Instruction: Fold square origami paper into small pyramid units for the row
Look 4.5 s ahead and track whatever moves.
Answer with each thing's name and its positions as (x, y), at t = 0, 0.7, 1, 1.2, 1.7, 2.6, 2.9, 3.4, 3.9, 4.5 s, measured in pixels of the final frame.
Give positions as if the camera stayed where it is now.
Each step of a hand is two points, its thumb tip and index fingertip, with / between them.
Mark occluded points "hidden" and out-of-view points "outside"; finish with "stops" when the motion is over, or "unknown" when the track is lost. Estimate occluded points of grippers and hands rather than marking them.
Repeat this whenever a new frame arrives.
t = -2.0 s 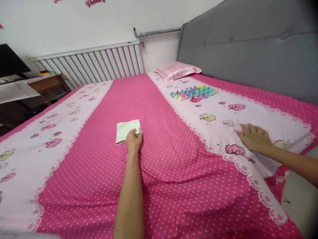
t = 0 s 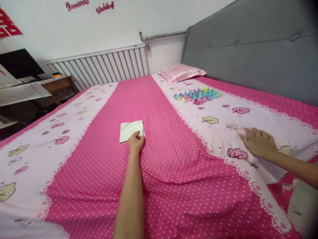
pale green square origami sheet: (131, 130) (131, 130) (134, 125) (147, 127) (164, 139) (163, 137) (170, 136) (171, 137) (172, 140) (170, 140)
left hand: (143, 136)/(140, 131) (138, 134)/(140, 131) (135, 130)/(134, 124) (156, 131)/(155, 123) (174, 145)/(172, 138) (167, 149)/(168, 141) (173, 150)/(175, 141) (180, 153)/(178, 145) (177, 151)/(171, 140) (172, 141)/(170, 134)
right hand: (242, 134)/(245, 128) (242, 134)/(245, 129) (242, 134)/(245, 129) (242, 134)/(245, 128) (235, 131)/(238, 127) (194, 180)/(179, 167) (162, 140)/(158, 130) (165, 141)/(162, 134) unknown

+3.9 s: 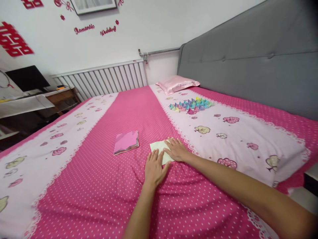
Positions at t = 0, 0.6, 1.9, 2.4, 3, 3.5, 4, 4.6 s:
left hand: (169, 162)/(164, 151) (165, 152)/(163, 145) (165, 158)/(159, 148) unknown

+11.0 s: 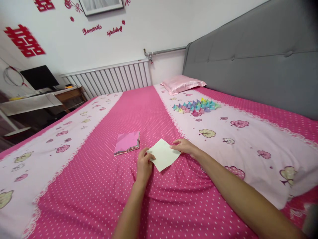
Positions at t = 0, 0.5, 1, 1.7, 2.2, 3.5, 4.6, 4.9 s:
left hand: (150, 158)/(155, 159) (146, 153)/(150, 149) (166, 160)/(163, 150) (168, 163)/(163, 150) (162, 164)/(155, 151) (155, 163)/(157, 159) (150, 158)/(150, 157) (159, 160)/(163, 153)
right hand: (171, 148)/(172, 144) (174, 149)/(172, 142) (172, 151)/(173, 142) (160, 156)/(162, 147) (169, 154)/(171, 144) (178, 153)/(170, 151) (173, 151)/(175, 151) (165, 155)/(159, 148)

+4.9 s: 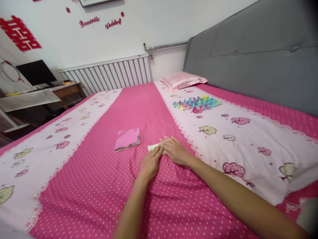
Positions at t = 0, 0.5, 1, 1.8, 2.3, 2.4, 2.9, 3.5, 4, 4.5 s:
pale green square origami sheet: (160, 148) (161, 149) (161, 149) (161, 140) (154, 151) (154, 151) (157, 152) (158, 143) (160, 146) (165, 154)
left hand: (159, 157)/(163, 149) (162, 159)/(161, 150) (162, 160)/(151, 149) (153, 150)/(155, 149) (149, 149)/(153, 146) (151, 150)/(152, 146) (154, 152)/(155, 146) (158, 154)/(158, 147) (159, 153)/(161, 151) (163, 158)/(165, 158)
right hand: (165, 152)/(160, 144) (161, 159)/(161, 147) (169, 155)/(169, 142) (171, 139)/(169, 138) (160, 160)/(156, 161) (160, 160)/(155, 161) (161, 154)/(158, 152) (162, 150)/(159, 144) (162, 150)/(166, 137) (162, 149)/(163, 147)

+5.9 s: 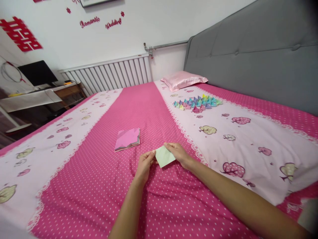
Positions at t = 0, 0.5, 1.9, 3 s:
pale green square origami sheet: (164, 155) (159, 146) (158, 153) (158, 149)
left hand: (156, 151)/(159, 155) (148, 147)/(161, 153) (152, 149)/(159, 148) (153, 148)/(157, 146)
right hand: (164, 143)/(163, 151) (163, 148)/(158, 144) (161, 154)/(157, 152) (166, 145)/(162, 143)

